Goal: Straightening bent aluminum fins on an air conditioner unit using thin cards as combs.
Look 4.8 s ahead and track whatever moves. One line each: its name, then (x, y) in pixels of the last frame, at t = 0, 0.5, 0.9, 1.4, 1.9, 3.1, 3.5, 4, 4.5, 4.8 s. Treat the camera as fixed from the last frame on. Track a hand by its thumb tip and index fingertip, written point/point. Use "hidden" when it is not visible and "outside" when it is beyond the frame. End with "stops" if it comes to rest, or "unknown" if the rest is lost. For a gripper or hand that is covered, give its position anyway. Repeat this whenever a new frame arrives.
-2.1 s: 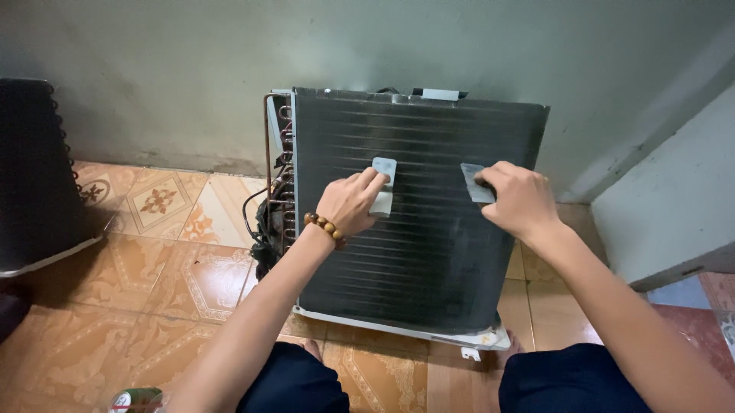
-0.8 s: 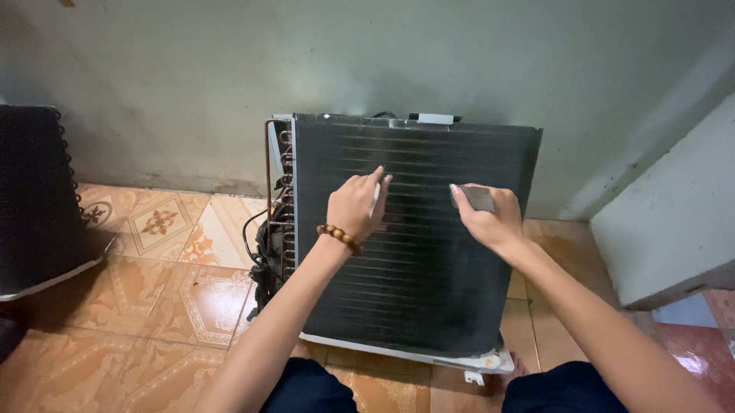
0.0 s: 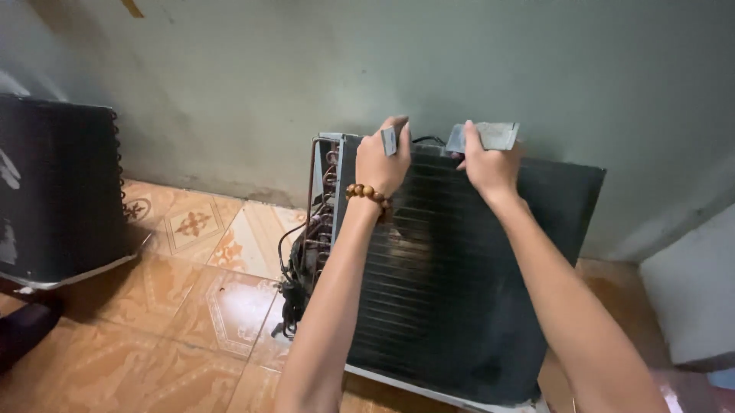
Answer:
thin gray card with blue mark: (392, 139) (391, 143) (397, 144) (395, 143) (398, 142) (407, 134) (398, 128) (374, 126) (343, 121) (341, 122)
thin plain gray card: (483, 137) (445, 141) (441, 145) (440, 148) (435, 150) (427, 145) (442, 135) (460, 123) (461, 130) (458, 142)
left hand: (409, 123)/(408, 117) (404, 131)/(406, 122) (410, 134)/(410, 126) (410, 133)/(411, 127) (411, 133)/(411, 127) (413, 127)/(414, 139) (411, 120)/(410, 134) (382, 118)/(380, 131) (362, 109)/(366, 122) (356, 113)/(357, 121)
right hand: (463, 121)/(463, 140) (432, 137)/(424, 120) (429, 145)/(420, 121) (424, 148)/(414, 126) (424, 147)/(416, 122) (415, 147)/(418, 140) (418, 136)/(417, 130) (435, 130)/(444, 109) (437, 147)/(449, 121) (439, 164)/(446, 138)

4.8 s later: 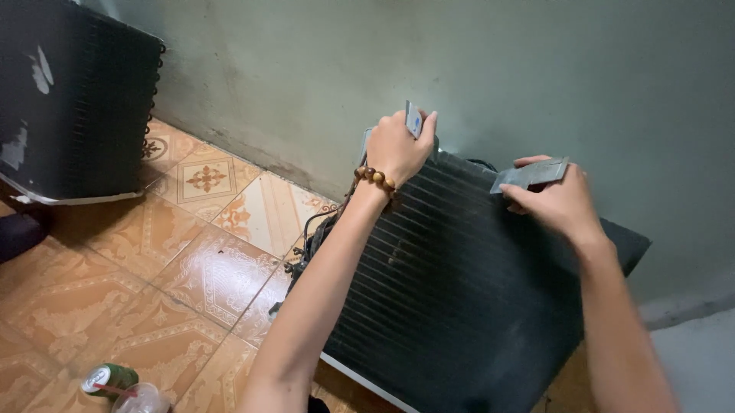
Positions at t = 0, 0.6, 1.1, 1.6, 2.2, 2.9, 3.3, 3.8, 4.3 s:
thin gray card with blue mark: (416, 123) (460, 181) (468, 199) (469, 200) (472, 207) (475, 203) (473, 206) (474, 209) (476, 212)
thin plain gray card: (531, 176) (506, 214) (498, 228) (496, 229) (492, 227) (506, 227) stops
left hand: (436, 118)/(430, 126) (472, 177)/(466, 175) (480, 195)/(474, 193) (480, 196)/(475, 195) (484, 200)/(478, 199) (485, 198)/(477, 198) (484, 200)/(476, 200) (487, 203)/(480, 202) (488, 204)/(481, 204)
right hand: (504, 191)/(517, 167) (491, 229)/(497, 195) (477, 242)/(488, 211) (475, 241)/(485, 211) (471, 242)/(483, 208) (489, 228)/(491, 208) (488, 225)/(490, 210) stops

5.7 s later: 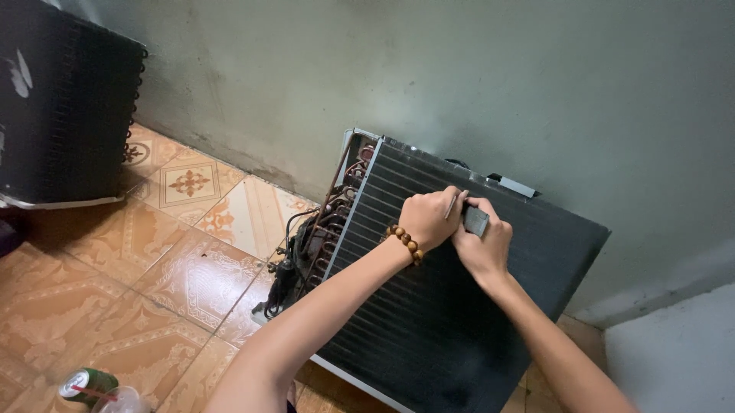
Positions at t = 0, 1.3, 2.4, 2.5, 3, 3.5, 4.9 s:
thin plain gray card: (474, 220) (477, 221) (475, 222) (475, 223) (475, 223) (477, 225) (491, 215)
right hand: (458, 217)/(461, 205) (462, 220)/(463, 206) (460, 221)/(460, 205) (459, 222)/(461, 206) (459, 223)/(460, 206) (462, 222)/(463, 207) (479, 211)/(481, 197)

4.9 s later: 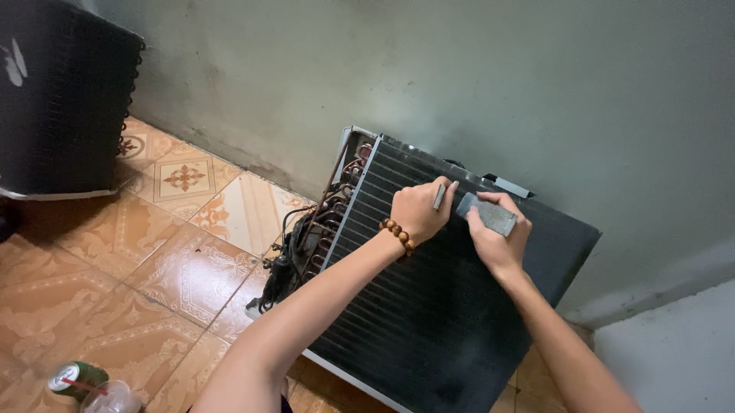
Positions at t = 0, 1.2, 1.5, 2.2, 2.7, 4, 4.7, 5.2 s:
thin gray card with blue mark: (440, 196) (449, 189) (477, 174) (437, 256) (430, 260) (428, 270) (426, 272) (426, 276)
thin plain gray card: (487, 215) (518, 228) (558, 278) (516, 275) (506, 280) (471, 291) stops
left hand: (451, 192)/(447, 191) (465, 180)/(459, 182) (499, 165)/(501, 165) (458, 250)/(460, 247) (450, 261)/(444, 252) (442, 272)/(445, 262) stops
right hand: (475, 210)/(477, 196) (504, 223)/(509, 207) (520, 263)/(524, 267) (503, 265)/(504, 260) (497, 274)/(490, 281) (453, 283)/(447, 291) stops

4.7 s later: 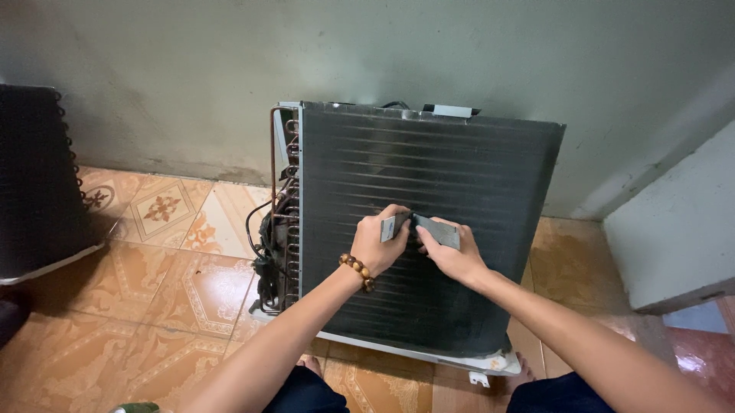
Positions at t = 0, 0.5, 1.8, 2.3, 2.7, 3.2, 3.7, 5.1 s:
thin gray card with blue mark: (393, 226) (394, 230) (397, 236) (400, 234) (401, 229) (401, 229) (400, 235) (378, 221)
thin plain gray card: (438, 232) (436, 232) (428, 242) (425, 239) (426, 234) (426, 235) (425, 243) (444, 225)
right hand: (419, 229)/(417, 239) (418, 230)/(416, 241) (414, 237)/(419, 255) (414, 235)/(420, 255) (416, 230)/(420, 251) (416, 230)/(418, 250) (416, 237)/(417, 255) (431, 221)/(426, 235)

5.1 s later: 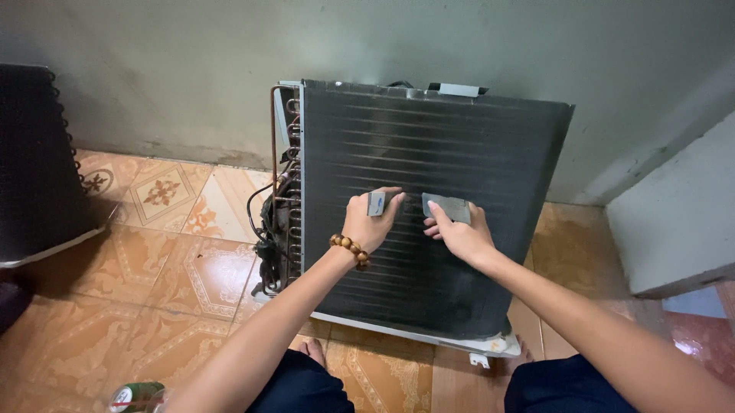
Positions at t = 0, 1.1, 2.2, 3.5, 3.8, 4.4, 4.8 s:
thin gray card with blue mark: (380, 204) (378, 210) (395, 229) (419, 301) (427, 293) (435, 292) (435, 298)
thin plain gray card: (447, 209) (459, 210) (456, 214) (479, 298) stops
left hand: (401, 195)/(404, 189) (400, 208)/(400, 203) (396, 219)/(403, 222) (411, 307)/(397, 305) (421, 300)/(407, 297) stops
right hand: (434, 204)/(428, 219) (437, 209)/(447, 228) (465, 200)/(462, 222) (487, 308)/(498, 304) (482, 308)/(495, 306) (481, 310)/(490, 303) (482, 310)/(494, 310)

